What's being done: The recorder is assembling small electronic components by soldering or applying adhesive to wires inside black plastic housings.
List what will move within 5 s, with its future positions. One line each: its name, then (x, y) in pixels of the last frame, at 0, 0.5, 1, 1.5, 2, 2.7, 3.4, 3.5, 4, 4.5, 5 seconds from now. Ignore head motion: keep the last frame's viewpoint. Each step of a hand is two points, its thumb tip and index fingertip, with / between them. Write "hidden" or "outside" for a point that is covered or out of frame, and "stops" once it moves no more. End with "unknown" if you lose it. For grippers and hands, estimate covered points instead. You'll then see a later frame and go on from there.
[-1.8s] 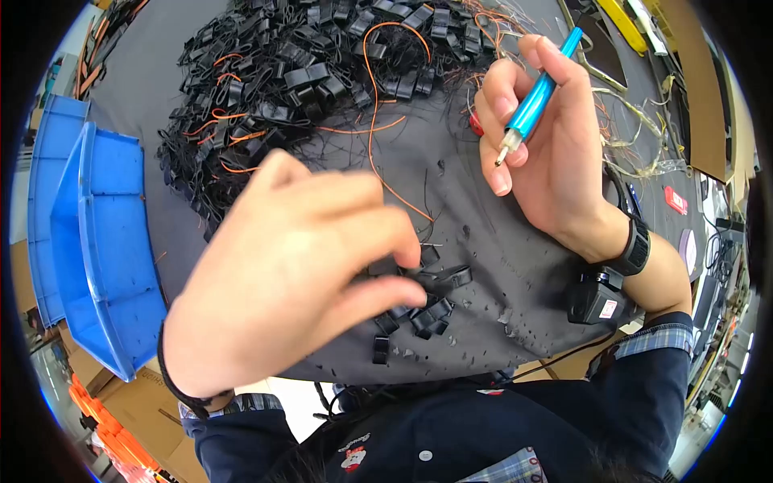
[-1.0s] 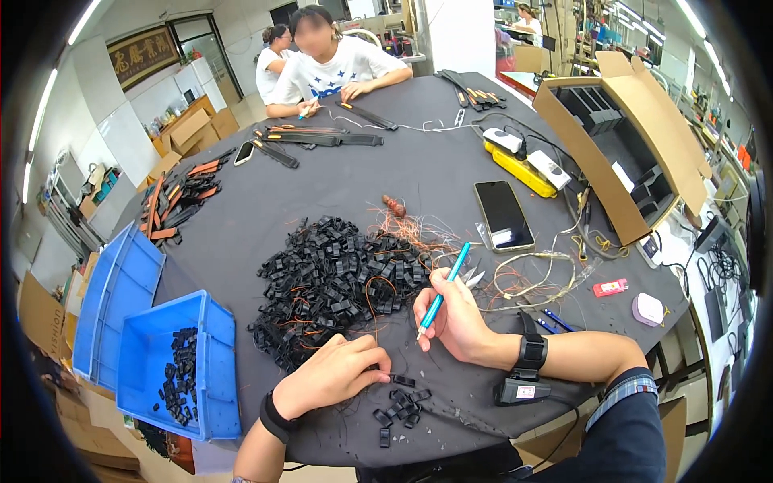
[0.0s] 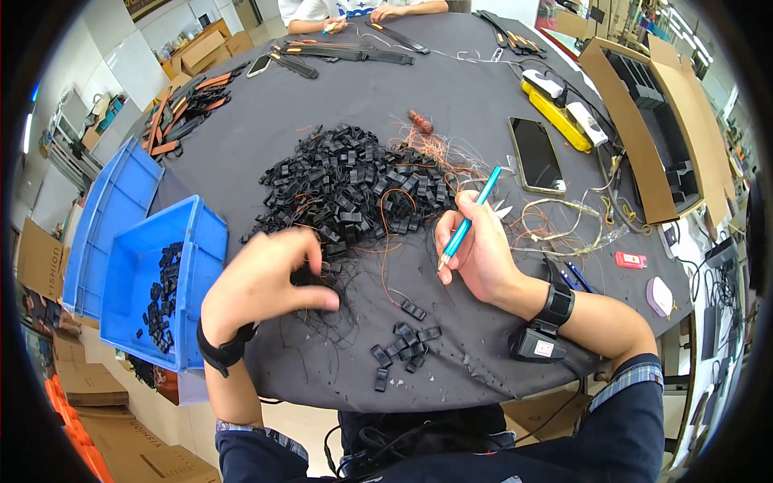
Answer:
blue pen-shaped heating tool: (470, 217) (472, 216) (469, 216) (464, 220) (462, 222) (466, 218) (446, 244) (448, 241) (431, 259) (441, 248) (445, 242)
left hand: (333, 298)/(314, 266) (333, 264)/(317, 257) (327, 377)/(283, 355) (337, 233)/(314, 225) (338, 217)/(327, 210) (325, 212)/(322, 205) (407, 344)/(397, 326) (407, 330)/(393, 321) (390, 260)/(381, 255) (400, 269)/(394, 261) (392, 256)/(399, 242)
right hand: (465, 195)/(458, 205) (468, 195)/(462, 202) (462, 196)/(455, 206) (456, 199)/(449, 210) (454, 203)/(447, 212) (455, 199)/(452, 209) (425, 236)/(429, 247) (425, 233)/(434, 246) (404, 255)/(402, 264) (415, 250)/(409, 256) (416, 250)/(417, 249)

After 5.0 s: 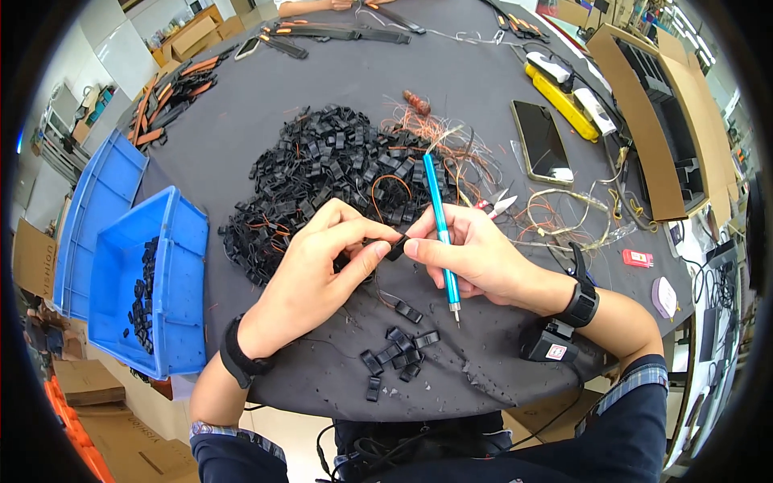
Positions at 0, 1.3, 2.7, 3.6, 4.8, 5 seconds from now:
blue pen-shaped heating tool: (442, 235) (462, 238) (457, 230) (510, 188) (474, 222) (466, 215)
small black strap loop: (397, 248) (399, 283) (393, 274) hidden (362, 255) (406, 258)
left hand: (382, 251)/(390, 235) (374, 297)/(378, 283) (360, 275)/(375, 259) (411, 259)/(402, 253) (364, 251)/(361, 243) (391, 274)/(389, 266)
right hand: (409, 245)/(410, 243) (453, 214)/(456, 208) (450, 200)/(452, 201) (495, 172)/(482, 162) (454, 213)/(457, 217) (446, 201)/(449, 207)

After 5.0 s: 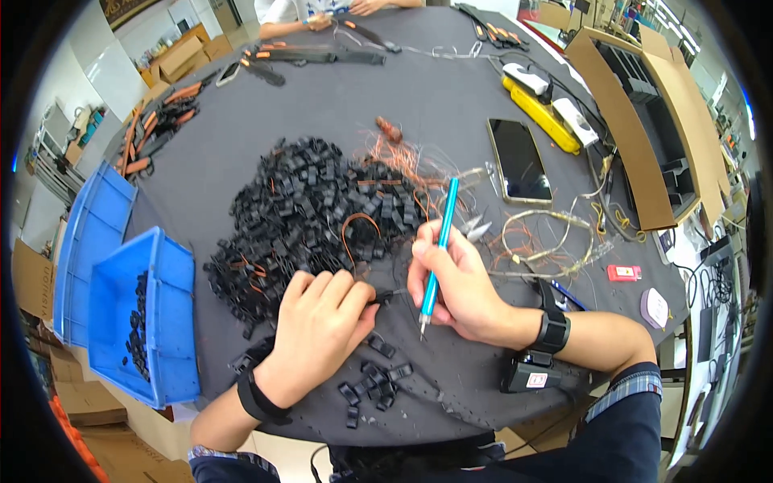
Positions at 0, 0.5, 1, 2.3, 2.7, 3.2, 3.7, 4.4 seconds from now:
blue pen-shaped heating tool: (438, 254) (444, 253) (449, 254) (462, 215) (442, 233) (426, 251) (433, 247) (424, 260)
small black strap loop: (382, 296) (391, 303) (396, 316) (381, 322) (381, 322) hidden hidden hidden
left hand: (369, 312)/(365, 305) (376, 323)/(382, 282) (384, 330)/(388, 314) (359, 288)/(353, 240) (370, 297)/(374, 273) (393, 317)/(385, 297) (384, 314)/(378, 297) (389, 323)/(390, 305)
right hand: (417, 242)/(422, 246) (424, 239)/(428, 242) (427, 246)/(431, 248) (440, 194)/(439, 200) (420, 224)/(421, 228) (400, 254)/(403, 251) (407, 245)/(409, 246) (397, 258)/(400, 257)

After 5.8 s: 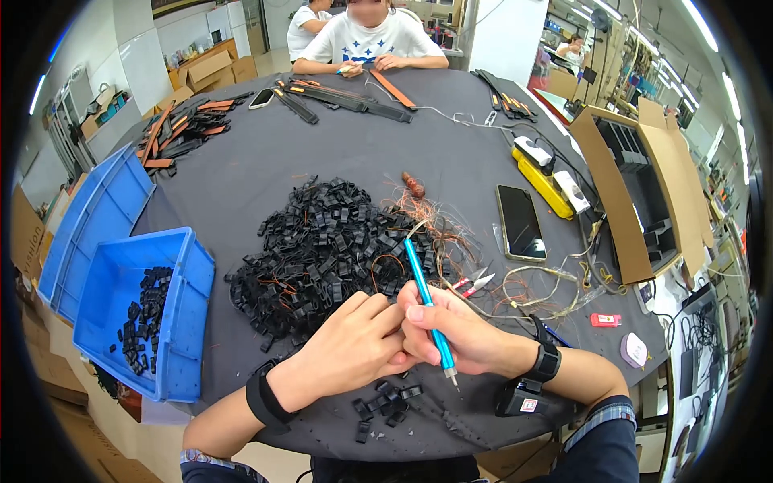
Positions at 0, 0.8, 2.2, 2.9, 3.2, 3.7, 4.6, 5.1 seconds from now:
blue pen-shaped heating tool: (431, 309) (420, 328) (451, 306) (451, 305) (450, 306) (450, 303) (469, 289) (462, 290)
small black strap loop: hidden hidden (398, 347) (397, 346) (398, 347) (395, 343) (417, 388) (417, 388)
left hand: (410, 357)/(395, 347) (407, 385)/(396, 373) (367, 352)/(373, 340) (360, 343)/(366, 330) (360, 343)/(367, 329) (350, 328)/(361, 314) (369, 368)/(370, 350) (344, 332)/(344, 311)
right hand: (410, 306)/(408, 313) (395, 322)/(394, 333) (451, 282)/(451, 285) (451, 282)/(450, 260) (447, 283)/(448, 268) (448, 277)/(447, 277) (470, 254)/(461, 268) (453, 267)/(450, 276)

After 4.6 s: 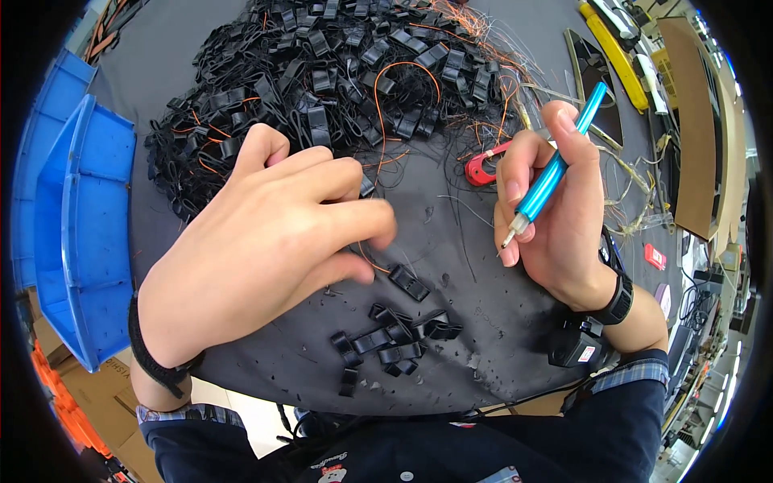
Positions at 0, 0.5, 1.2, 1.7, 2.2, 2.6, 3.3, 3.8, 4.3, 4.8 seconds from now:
blue pen-shaped heating tool: (557, 163) (546, 162) (553, 166) (512, 210) (510, 212) (510, 212) (516, 202) (544, 192) (535, 209) (517, 198)
small black strap loop: (365, 186) (345, 191) (400, 247) (400, 251) (402, 250) (402, 251) (402, 243) (412, 224) (399, 251) (395, 248)
left hand: (360, 280)/(364, 248) (315, 214)/(314, 174) (368, 221)/(389, 203) (352, 266)/(368, 239) (329, 254)/(348, 232) (332, 254)/(346, 233) (309, 183)/(320, 161) (354, 241)/(374, 223) (340, 268)/(366, 236) (331, 258)/(361, 230)
right hand: (570, 104)/(550, 122) (538, 115)/(525, 130) (556, 115)/(540, 126) (530, 191)/(517, 177) (538, 164)/(519, 165) (540, 163)/(521, 166) (567, 147)/(525, 155) (573, 124)/(543, 140) (569, 178)/(542, 164) (529, 155)/(522, 155)

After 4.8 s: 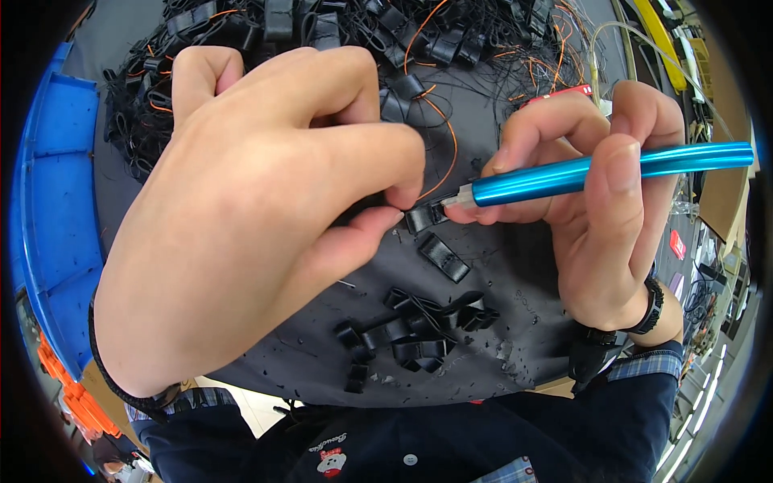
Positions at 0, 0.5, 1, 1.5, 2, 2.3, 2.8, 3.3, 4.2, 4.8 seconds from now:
blue pen-shaped heating tool: (600, 170) (600, 171) (605, 162) (609, 155) (608, 119) (608, 128) (636, 106) (618, 103) (623, 147) (602, 147)
small black strap loop: (443, 257) (443, 257) (443, 257) (443, 257) (413, 249) hidden hidden hidden hidden hidden
small black strap loop: (425, 216) (427, 219) (433, 216) (447, 218) (456, 211) (436, 193) (440, 247) hidden hidden hidden
small black strap loop: hidden hidden hidden hidden hidden (405, 98) (405, 98) (405, 110) (449, 200) (443, 206)
left hand: (335, 227)/(379, 190) (342, 211)/(374, 191) (340, 224)/(369, 197) (365, 209)/(406, 155) (339, 274)/(341, 250) (370, 243)/(383, 203) (391, 250)/(413, 234) (387, 127)/(375, 96) (373, 218)/(386, 190) (361, 204)/(374, 180)

